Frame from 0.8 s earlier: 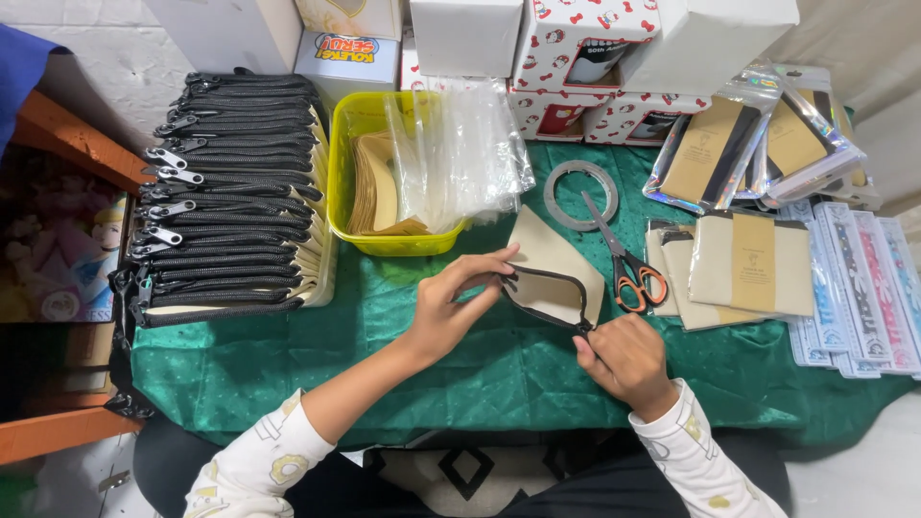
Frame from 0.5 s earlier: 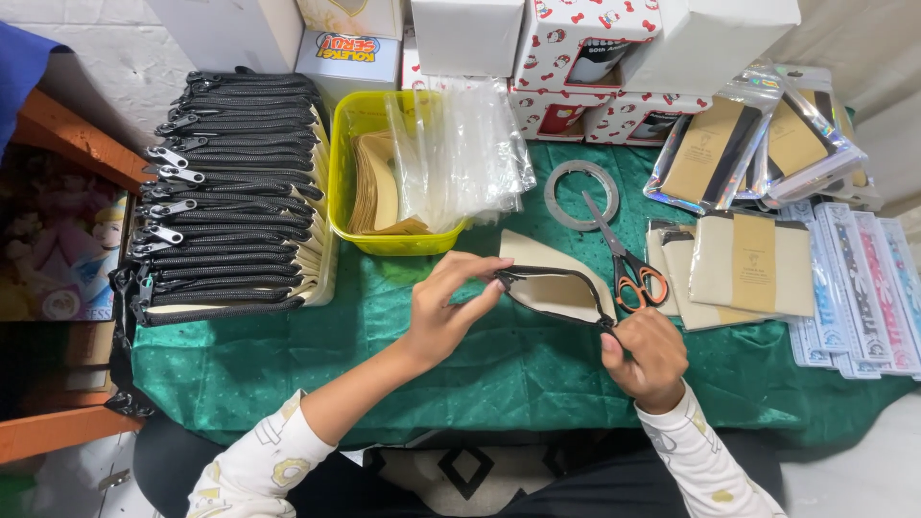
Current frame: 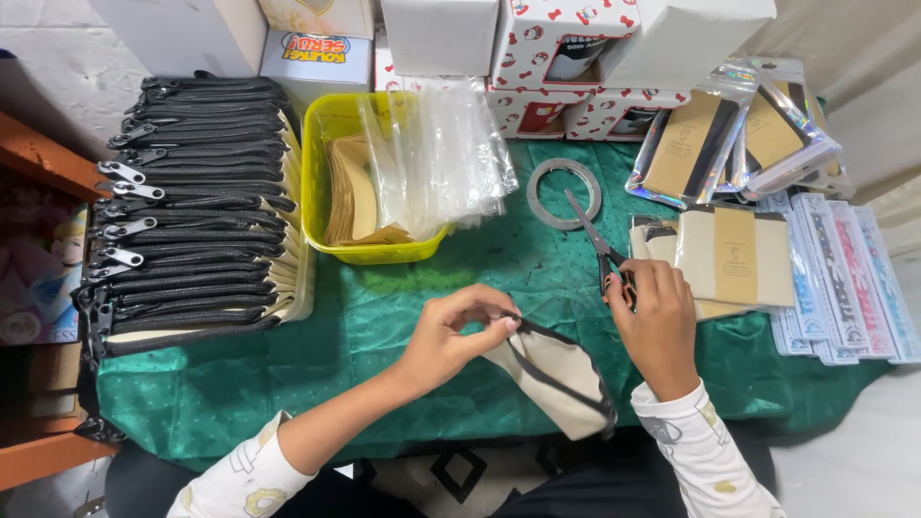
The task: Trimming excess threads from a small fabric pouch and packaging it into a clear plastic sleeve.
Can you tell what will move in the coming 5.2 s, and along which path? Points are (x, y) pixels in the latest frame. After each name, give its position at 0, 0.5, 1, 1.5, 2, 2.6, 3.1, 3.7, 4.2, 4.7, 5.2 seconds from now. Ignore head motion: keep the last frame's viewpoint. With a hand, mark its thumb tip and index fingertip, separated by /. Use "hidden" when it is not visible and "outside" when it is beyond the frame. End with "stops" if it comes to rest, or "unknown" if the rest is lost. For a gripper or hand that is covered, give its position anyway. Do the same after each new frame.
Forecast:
beige fabric pouch with black zipper: (554, 374) (562, 356) (538, 310) (544, 306) (537, 311) (535, 311) (539, 306) (538, 304) (536, 305) (540, 305) (544, 310)
scissors with black and orange handles: (606, 256) (609, 259) (565, 357) (528, 338) (523, 332) (521, 334) (518, 334) (514, 333) (514, 334) (518, 341) (520, 340)
left hand: (516, 323)/(515, 310) (514, 313)/(519, 306) (491, 290)/(498, 286) (493, 305)/(498, 301) (492, 309)/(499, 311) (490, 307)/(493, 301) (491, 309)/(491, 317) (490, 310)/(489, 318) (490, 311)/(490, 319) (494, 319)/(492, 328) (497, 321)/(497, 326)
right hand: (616, 275)/(627, 274) (620, 292)/(632, 276) (563, 382)/(570, 332) (530, 377)/(539, 329) (527, 363)/(542, 317) (521, 369)/(537, 328) (520, 364)/(536, 358) (524, 360)/(533, 350) (527, 362)/(530, 336) (509, 376)/(533, 328) (511, 374)/(534, 333)

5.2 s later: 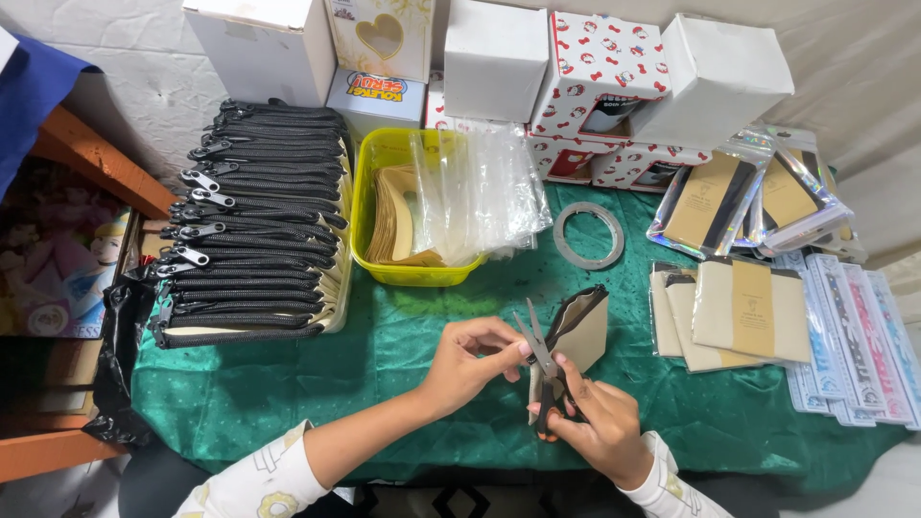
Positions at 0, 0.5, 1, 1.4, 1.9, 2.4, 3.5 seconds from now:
beige fabric pouch with black zipper: (574, 341) (579, 329) (573, 317) (569, 312) stops
scissors with black and orange handles: (548, 368) (554, 362) (557, 362) (559, 342) (561, 368) stops
left hand: (529, 347)/(528, 353) (532, 340)/(534, 334) (532, 336)/(533, 336) (532, 334)/(535, 320) (526, 343)/(529, 336) (520, 342)/(514, 342) (521, 343)/(520, 341)
right hand: (534, 403)/(560, 364) (543, 393)/(561, 361) (548, 402)/(581, 362) (567, 386)/(574, 361) (551, 414)/(577, 381) (550, 415)/(584, 392) (569, 399)/(589, 406)

